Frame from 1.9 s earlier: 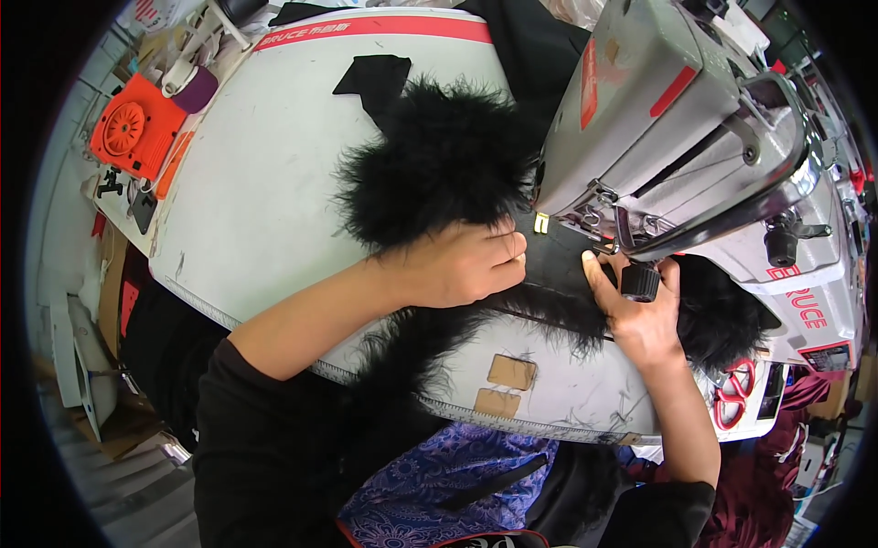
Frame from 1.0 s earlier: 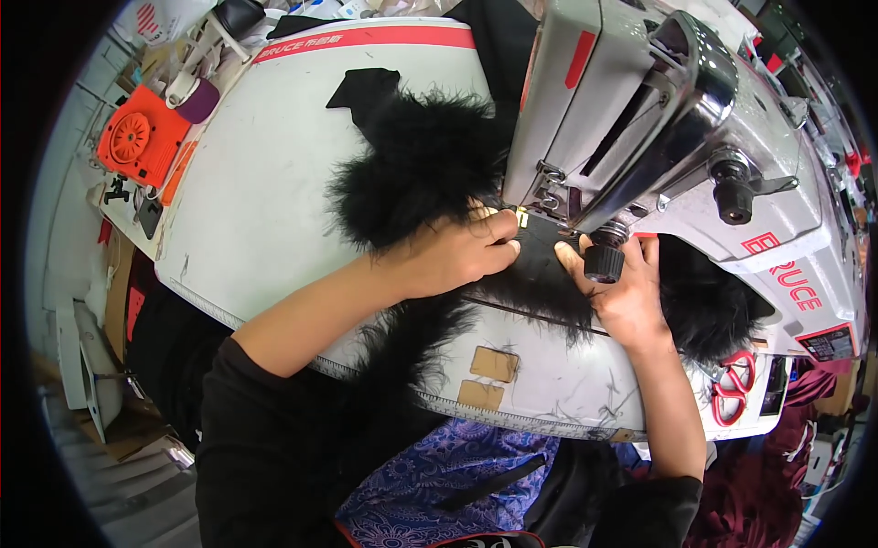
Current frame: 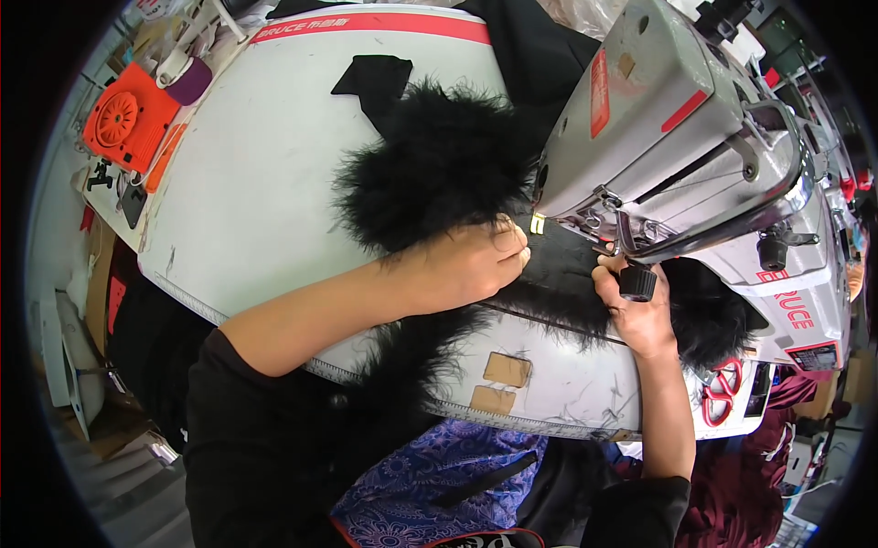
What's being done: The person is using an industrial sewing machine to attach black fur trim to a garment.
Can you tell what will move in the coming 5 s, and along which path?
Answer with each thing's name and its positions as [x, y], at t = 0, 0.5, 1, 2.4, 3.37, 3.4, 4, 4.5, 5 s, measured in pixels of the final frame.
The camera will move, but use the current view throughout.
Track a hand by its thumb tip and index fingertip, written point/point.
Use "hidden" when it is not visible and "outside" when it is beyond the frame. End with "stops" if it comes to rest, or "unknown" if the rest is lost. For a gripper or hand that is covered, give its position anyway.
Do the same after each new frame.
black fur trim strip: [412, 342] [412, 341] [414, 333] [414, 312] [413, 333] [411, 334] [429, 318] [393, 371] [402, 374]
black fabric garment: [556, 263] [553, 261] [547, 256] [543, 242] [537, 245] [533, 246] [520, 222] [515, 235] [528, 247]
left hand: [501, 271]/[519, 256] [504, 269]/[522, 256] [502, 260]/[521, 248] [527, 226]/[535, 216] [472, 253]/[479, 245] [457, 246]/[459, 241] [483, 178]/[486, 98] [457, 327]/[482, 285] [473, 285]/[508, 252]
right hand: [598, 282]/[594, 266] [599, 275]/[592, 260] [593, 267]/[582, 244] [599, 270]/[611, 285] [584, 303]/[564, 250] [586, 298]/[565, 249] [559, 293]/[538, 252] [565, 297]/[538, 256] [569, 279]/[549, 251]

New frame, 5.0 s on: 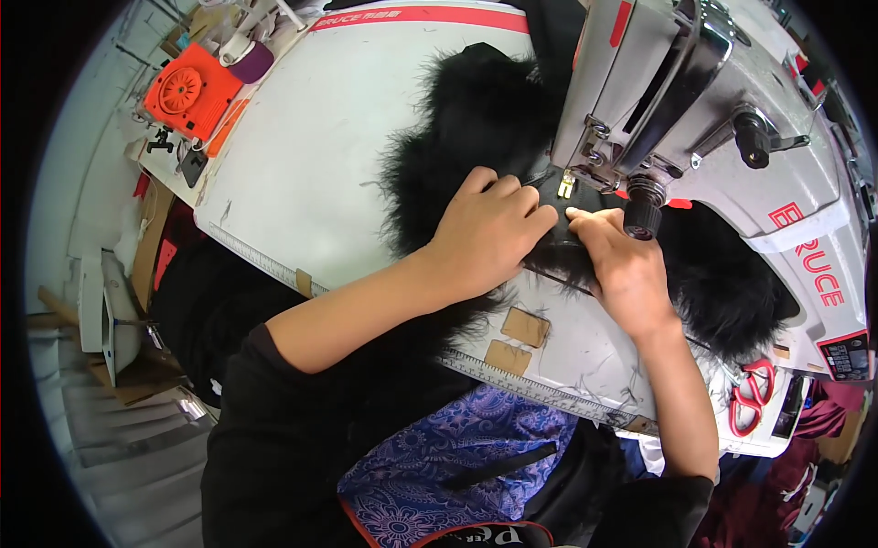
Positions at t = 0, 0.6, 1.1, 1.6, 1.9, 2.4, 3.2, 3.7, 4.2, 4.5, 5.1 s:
black fur trim strip: [428, 329] [431, 322] [428, 322] [425, 326] [429, 307] [444, 274] [449, 275] [445, 274] [402, 328] [428, 308] [439, 291]
black fabric garment: [560, 216] [552, 216] [543, 211] [540, 213] [549, 208] [573, 214] [573, 217] [570, 217] [556, 212] [558, 212] [560, 206]
left hand: [506, 252]/[539, 219] [508, 236]/[531, 224] [503, 238]/[510, 232] [496, 242]/[508, 231] [510, 234]/[524, 222] [539, 202]/[551, 195] [539, 209]/[556, 202] [534, 212]/[545, 204] [510, 245]/[529, 222] [514, 227]/[526, 212] [511, 223]/[544, 187]
right hand: [599, 253]/[579, 221] [600, 249]/[583, 230] [601, 249]/[568, 215] [604, 254]/[564, 213] [614, 252]/[575, 211] [617, 243]/[604, 225] [629, 272]/[592, 209] [624, 264]/[593, 209] [622, 259]/[592, 208] [621, 260]/[590, 209] [612, 250]/[582, 192]

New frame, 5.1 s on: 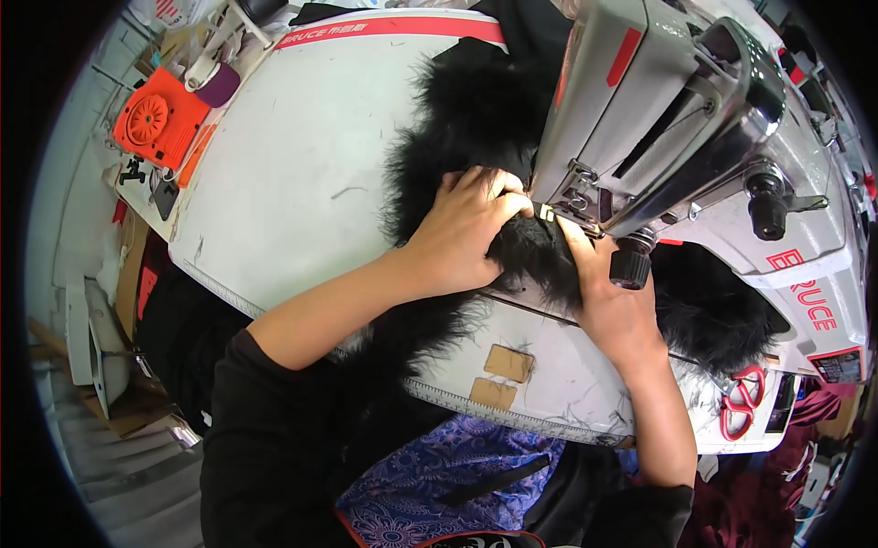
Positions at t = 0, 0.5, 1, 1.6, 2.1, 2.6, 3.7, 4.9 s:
black fur trim strip: [418, 326] [420, 324] [418, 325] [422, 335] [424, 329] [414, 313] stops
black fabric garment: [540, 230] [544, 236] [546, 240] [561, 241] [555, 241] [556, 239] [560, 237] [572, 256]
left hand: [490, 250]/[523, 211] [484, 250]/[522, 233] [498, 255]/[525, 242] [513, 262]/[544, 243] [505, 260]/[538, 241] [512, 243]/[537, 230] [516, 227]/[538, 214] [499, 249]/[541, 256]
right hand: [596, 271]/[564, 215] [596, 278]/[558, 223] [602, 286]/[569, 244] [606, 297]/[582, 253] [606, 294]/[573, 237] [599, 287]/[575, 226] [600, 281]/[578, 219] [587, 296]/[605, 246]

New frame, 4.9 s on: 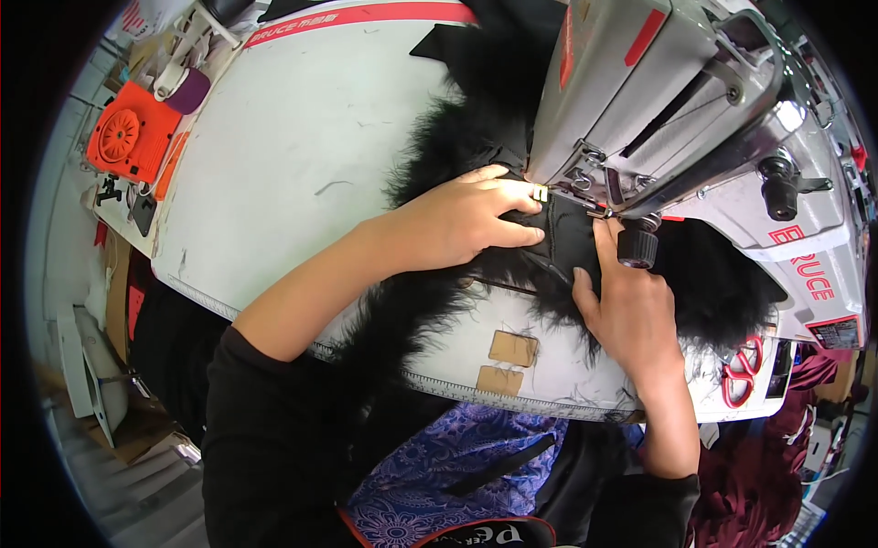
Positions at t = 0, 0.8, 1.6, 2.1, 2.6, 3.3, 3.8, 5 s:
black fur trim strip: [409, 301] [409, 329] [390, 345] [402, 341] [371, 286] [321, 266] hidden [324, 184]
black fabric garment: [565, 236] [558, 235] [520, 227] [529, 208] [529, 215] [566, 189] [553, 201] [563, 202]
left hand: [491, 234]/[534, 238] [499, 246]/[529, 232] [465, 273]/[470, 266] [457, 248]/[473, 165] [332, 296]/[347, 268] [140, 370]/[150, 369] unknown
right hand: [583, 275]/[598, 224] [587, 264]/[594, 221] [562, 278]/[554, 233] [570, 264]/[559, 228] [565, 261]/[553, 224] [575, 244]/[556, 206] [572, 262]/[551, 220] [600, 216]/[611, 214]

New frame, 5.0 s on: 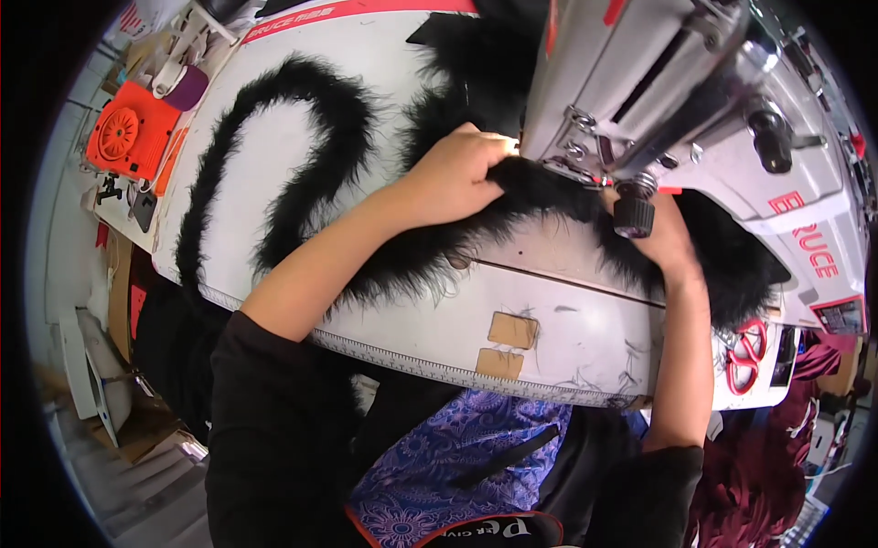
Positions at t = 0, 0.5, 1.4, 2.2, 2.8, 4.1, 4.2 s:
black fabric garment: [562, 185] [560, 187] [525, 208] [535, 211] [538, 212] [539, 203] [539, 203]
left hand: [502, 183]/[528, 163] [504, 201]/[526, 184] [481, 226]/[503, 208] [501, 224]/[515, 205] [487, 216]/[514, 204] [477, 240]/[510, 228] [480, 239]/[511, 227]
right hand: [599, 199]/[611, 197] [597, 232]/[582, 186] [582, 246]/[543, 203] [583, 238]/[542, 193] [585, 235]/[545, 195] [584, 259]/[553, 219] [584, 261]/[553, 219]

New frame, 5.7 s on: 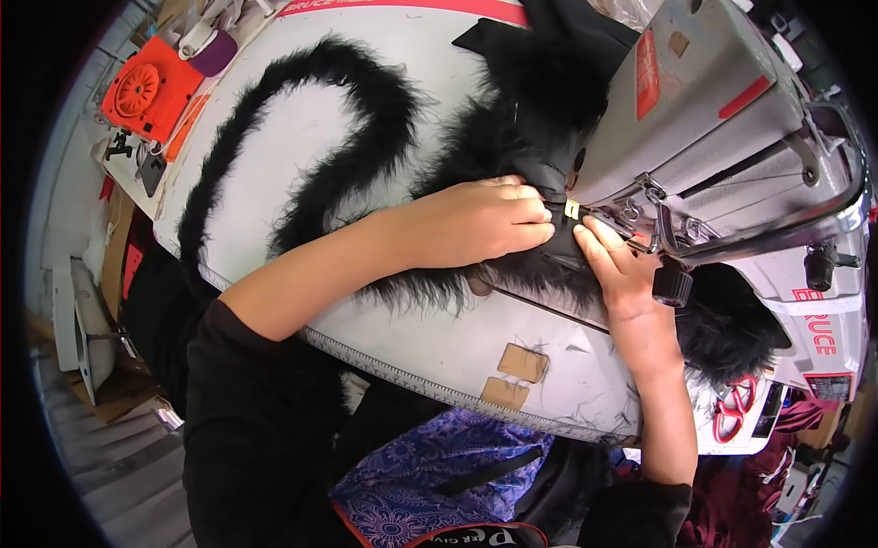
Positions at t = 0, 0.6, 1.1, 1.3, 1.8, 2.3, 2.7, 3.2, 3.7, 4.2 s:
black fabric garment: [562, 233] [565, 231] [564, 230] [563, 230] [563, 230] [565, 227] [568, 227] [568, 231] [583, 239] [567, 250]
left hand: [514, 243]/[544, 231] [519, 231]/[550, 212] [514, 229]/[550, 215] [515, 232]/[550, 221] [520, 226]/[551, 213] [522, 222]/[550, 214] [522, 221]/[554, 210] [497, 242]/[564, 243] [527, 254]/[564, 244] [497, 282]/[509, 273]
right hand: [614, 275]/[584, 229] [615, 269]/[584, 216] [591, 251]/[583, 236] [598, 264]/[578, 240] [594, 252]/[582, 230] [611, 258]/[579, 209] [618, 262]/[588, 214] [626, 276]/[593, 230] [648, 287]/[611, 244] [609, 296]/[594, 267]

